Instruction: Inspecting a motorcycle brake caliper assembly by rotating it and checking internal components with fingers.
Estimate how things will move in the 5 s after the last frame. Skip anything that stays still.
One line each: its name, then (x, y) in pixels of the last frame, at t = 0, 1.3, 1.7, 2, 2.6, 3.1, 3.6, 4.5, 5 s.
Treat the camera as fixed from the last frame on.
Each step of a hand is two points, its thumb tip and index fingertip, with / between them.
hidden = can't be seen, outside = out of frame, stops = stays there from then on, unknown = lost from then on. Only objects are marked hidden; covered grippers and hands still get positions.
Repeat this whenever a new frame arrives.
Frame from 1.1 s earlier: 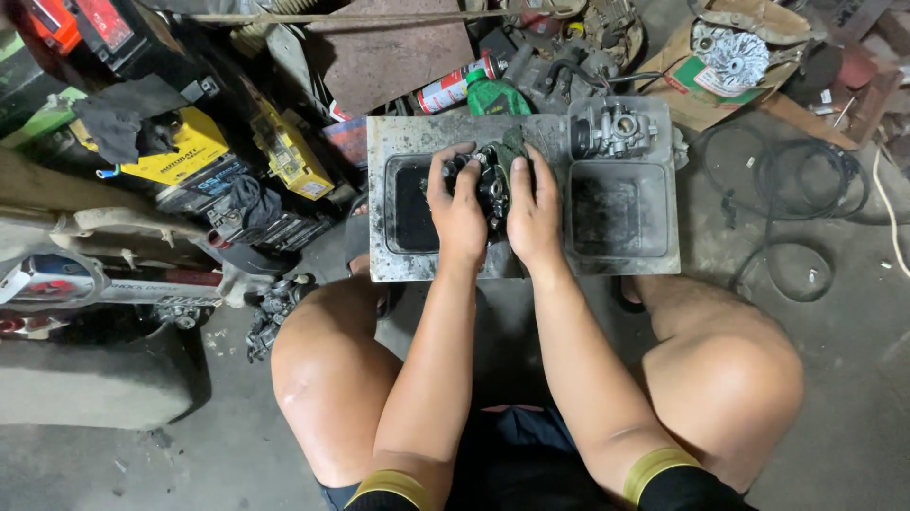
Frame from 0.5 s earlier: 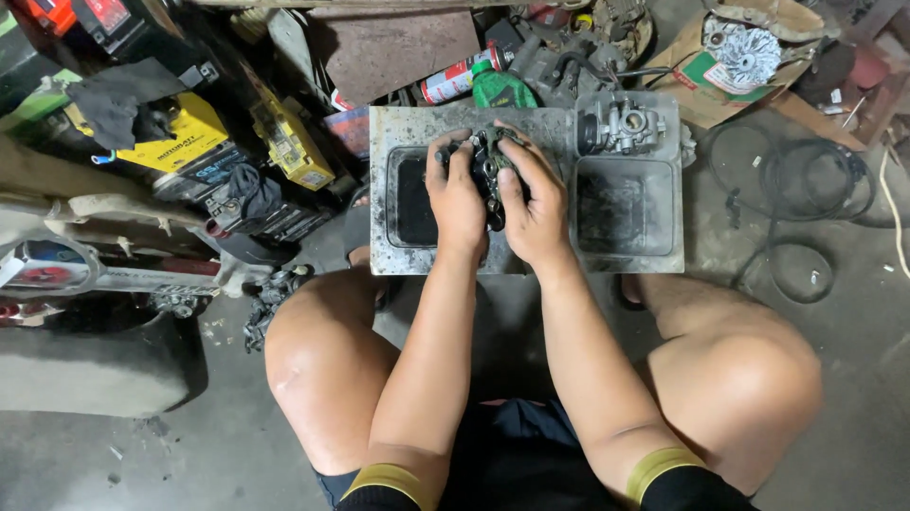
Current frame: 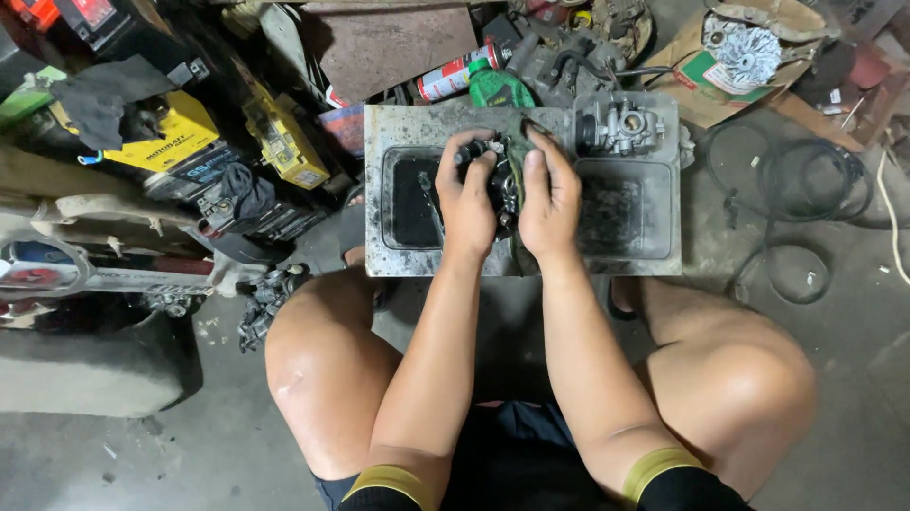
black metal caliper assembly: (493, 180) (505, 189) (506, 189) (509, 186) (511, 185) (512, 185) (479, 192) (489, 175) (485, 179)
dark green rag: (518, 156) (529, 171) (530, 167) (528, 161) (528, 164) (527, 165) (519, 168) (523, 146) (499, 158)
left hand: (488, 153)/(491, 132) (497, 160)/(507, 144) (498, 164)/(509, 145) (502, 163)/(512, 138) (503, 161)/(512, 136) (485, 150)/(507, 138) (428, 148)/(463, 136) (449, 124)/(458, 135) (454, 131)/(464, 141)
right hand: (532, 158)/(522, 134) (541, 168)/(519, 168) (538, 159)/(516, 162) (542, 158)/(521, 140) (561, 165)/(519, 156) (558, 168)/(517, 169) (549, 163)/(511, 122) (512, 150)/(513, 109) (511, 156)/(492, 124)

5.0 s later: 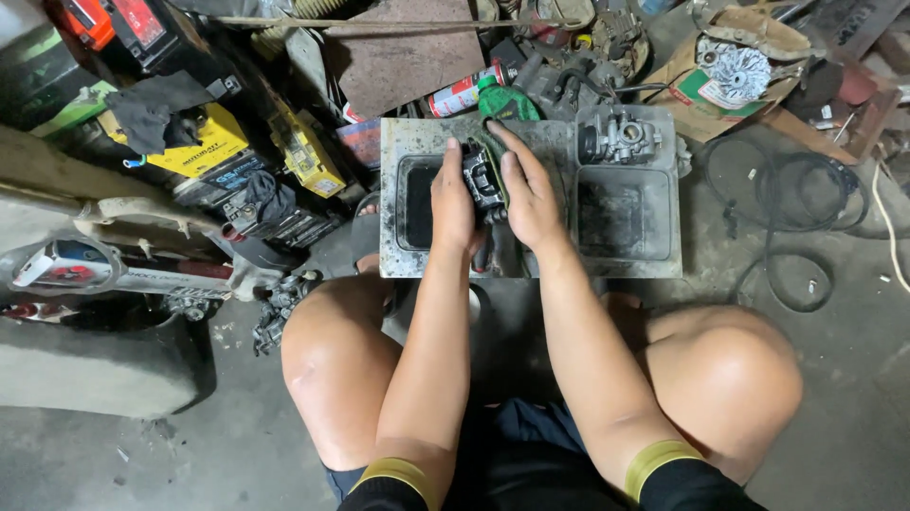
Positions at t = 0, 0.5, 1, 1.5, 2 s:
dark green rag: (495, 159) (499, 162) (507, 158) (514, 156) (501, 158)
left hand: (453, 135)/(464, 147) (459, 148)/(477, 159) (446, 154)/(468, 161) (444, 153)/(467, 152) (431, 160)/(457, 153)
right hand: (506, 157)/(488, 128) (505, 158)/(494, 130) (495, 162)/(483, 141) (523, 151)/(508, 123) (504, 186)/(495, 162)

